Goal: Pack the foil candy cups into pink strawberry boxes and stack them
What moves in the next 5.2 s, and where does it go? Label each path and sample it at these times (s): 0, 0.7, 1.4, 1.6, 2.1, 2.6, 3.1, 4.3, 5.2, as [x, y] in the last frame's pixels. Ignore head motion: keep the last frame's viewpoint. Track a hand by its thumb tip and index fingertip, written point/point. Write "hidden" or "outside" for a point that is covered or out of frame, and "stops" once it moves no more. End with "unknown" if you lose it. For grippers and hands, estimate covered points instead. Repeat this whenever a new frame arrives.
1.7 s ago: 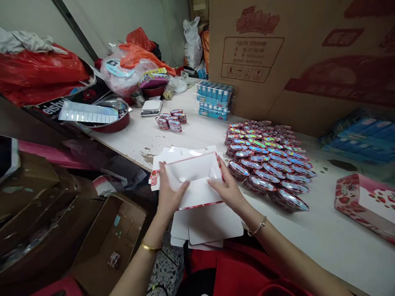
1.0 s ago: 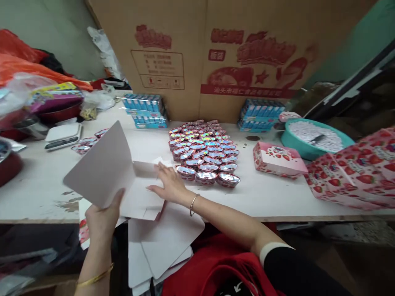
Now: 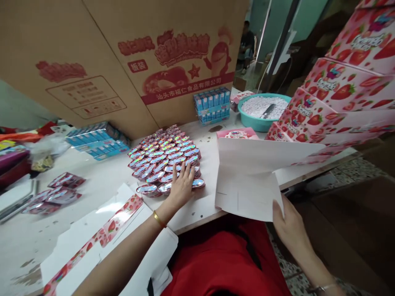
pink strawberry box: [249, 183] [232, 177] [232, 176] [236, 176] [237, 174] [233, 174] [235, 173] [237, 169] [235, 169]
bunch of foil candy cups: [194, 178] [247, 175] [248, 167] stops
bunch of foil candy cups: [167, 183] [167, 183] [173, 185] [178, 181] [257, 191] [241, 188] stops
bunch of foil candy cups: hidden hidden hidden hidden [159, 183] [152, 187] [164, 178] [228, 161] [228, 161]
bunch of foil candy cups: hidden hidden hidden hidden hidden hidden [178, 166] [176, 167] [225, 176]
left hand: [200, 186]/[195, 167] [253, 187]/[251, 165] [178, 189]/[174, 174] [183, 188]/[175, 170] [258, 202]/[259, 176] [158, 196]/[156, 173] [172, 185]/[162, 162] [181, 175]/[180, 159] [229, 184]/[225, 167]
right hand: [275, 202]/[272, 188] [260, 193]/[255, 179] [257, 185]/[253, 175] [258, 184]/[255, 171] [267, 184]/[259, 175] [231, 199]/[229, 179] [226, 198]/[227, 171] [223, 192]/[228, 168] [240, 195]/[240, 180]

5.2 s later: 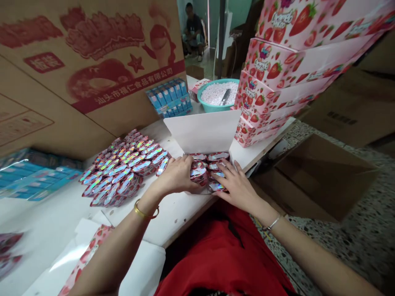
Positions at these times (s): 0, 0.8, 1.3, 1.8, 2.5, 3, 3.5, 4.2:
pink strawberry box: [205, 164] [205, 161] [208, 166] [210, 171] [207, 168] [214, 166] [213, 167] [210, 168]
right hand: [215, 190]/[212, 175] [213, 179]/[224, 151] unknown

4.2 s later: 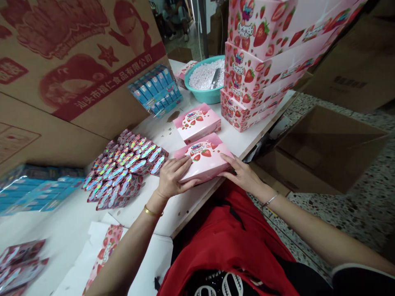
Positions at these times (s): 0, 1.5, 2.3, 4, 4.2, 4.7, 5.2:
pink strawberry box: [202, 160] [191, 144] [186, 128] stops
pink strawberry box: hidden hidden outside [113, 287] [142, 257] [135, 265] [137, 261]
left hand: [198, 181]/[195, 162] [180, 162]/[167, 149] outside [97, 262]/[97, 250] [136, 254]/[103, 237] [139, 251]/[93, 243] [132, 269]/[89, 270]
right hand: [221, 173]/[220, 151] [222, 137]/[224, 122] [124, 243]/[117, 237] [99, 239]/[121, 225] [148, 240]/[135, 222] [145, 256]/[128, 222] [150, 238]/[152, 196]

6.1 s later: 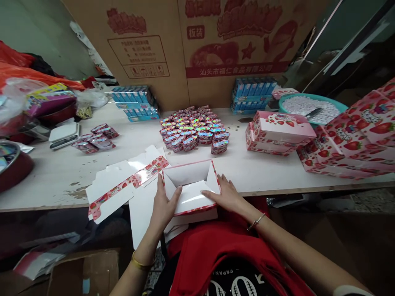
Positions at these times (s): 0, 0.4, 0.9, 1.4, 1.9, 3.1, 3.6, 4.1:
pink strawberry box: [191, 189] [193, 187] [189, 181] [190, 177] [192, 184] [229, 156] [257, 176] [253, 160]
bunch of foil candy cups: [220, 142] [220, 142] [220, 142] [220, 142] [220, 142] [220, 142] [222, 136] [206, 130]
left hand: [179, 184]/[158, 171] [169, 189]/[159, 173] [177, 190]/[178, 178] [185, 204]/[184, 186] [181, 214]/[182, 186] unknown
right hand: [202, 190]/[214, 168] [205, 193]/[207, 168] [202, 203]/[200, 182] [207, 197]/[201, 182] [208, 200]/[200, 189] [229, 200]/[215, 188] [274, 175]/[281, 179] [282, 173]/[272, 171]

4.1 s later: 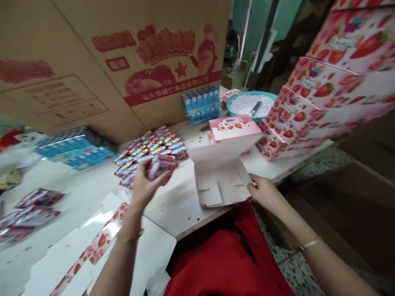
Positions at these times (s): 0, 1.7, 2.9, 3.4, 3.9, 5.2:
pink strawberry box: [222, 177] hidden [227, 166] [225, 166] [227, 167] [224, 160]
bunch of foil candy cups: [160, 167] [236, 160] stops
bunch of foil candy cups: hidden [239, 181] [230, 179] stops
bunch of foil candy cups: hidden hidden [205, 159] [214, 161] stops
bunch of foil candy cups: hidden hidden hidden hidden [159, 177] [217, 174]
left hand: [171, 175]/[157, 162] [244, 194]/[239, 171] [205, 170]/[200, 148] [184, 174]/[178, 151] [167, 180]/[160, 167] [226, 187]/[225, 174]

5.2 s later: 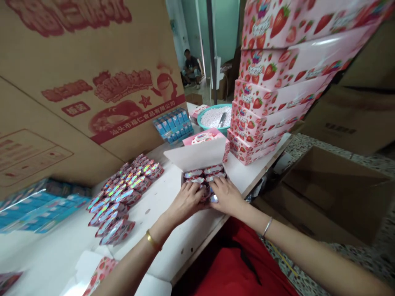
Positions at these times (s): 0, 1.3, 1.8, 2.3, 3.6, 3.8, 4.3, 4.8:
pink strawberry box: [202, 177] [199, 185] [208, 195] [202, 188] [206, 188] [205, 187] [203, 186] [195, 192]
bunch of foil candy cups: [199, 193] [193, 200] hidden hidden hidden hidden hidden hidden
left hand: [209, 205]/[206, 191] [173, 189]/[174, 181] [180, 185]/[184, 178] [206, 210]/[201, 183] [196, 201]/[192, 182] [198, 201]/[194, 184] [197, 211]/[196, 192] [179, 213]/[168, 197]
right hand: [208, 201]/[209, 185] [211, 206]/[212, 174] [215, 192]/[210, 177] [219, 205]/[207, 185] [222, 203]/[221, 179] [221, 201]/[221, 178] [223, 202]/[219, 188] [227, 199]/[226, 177]

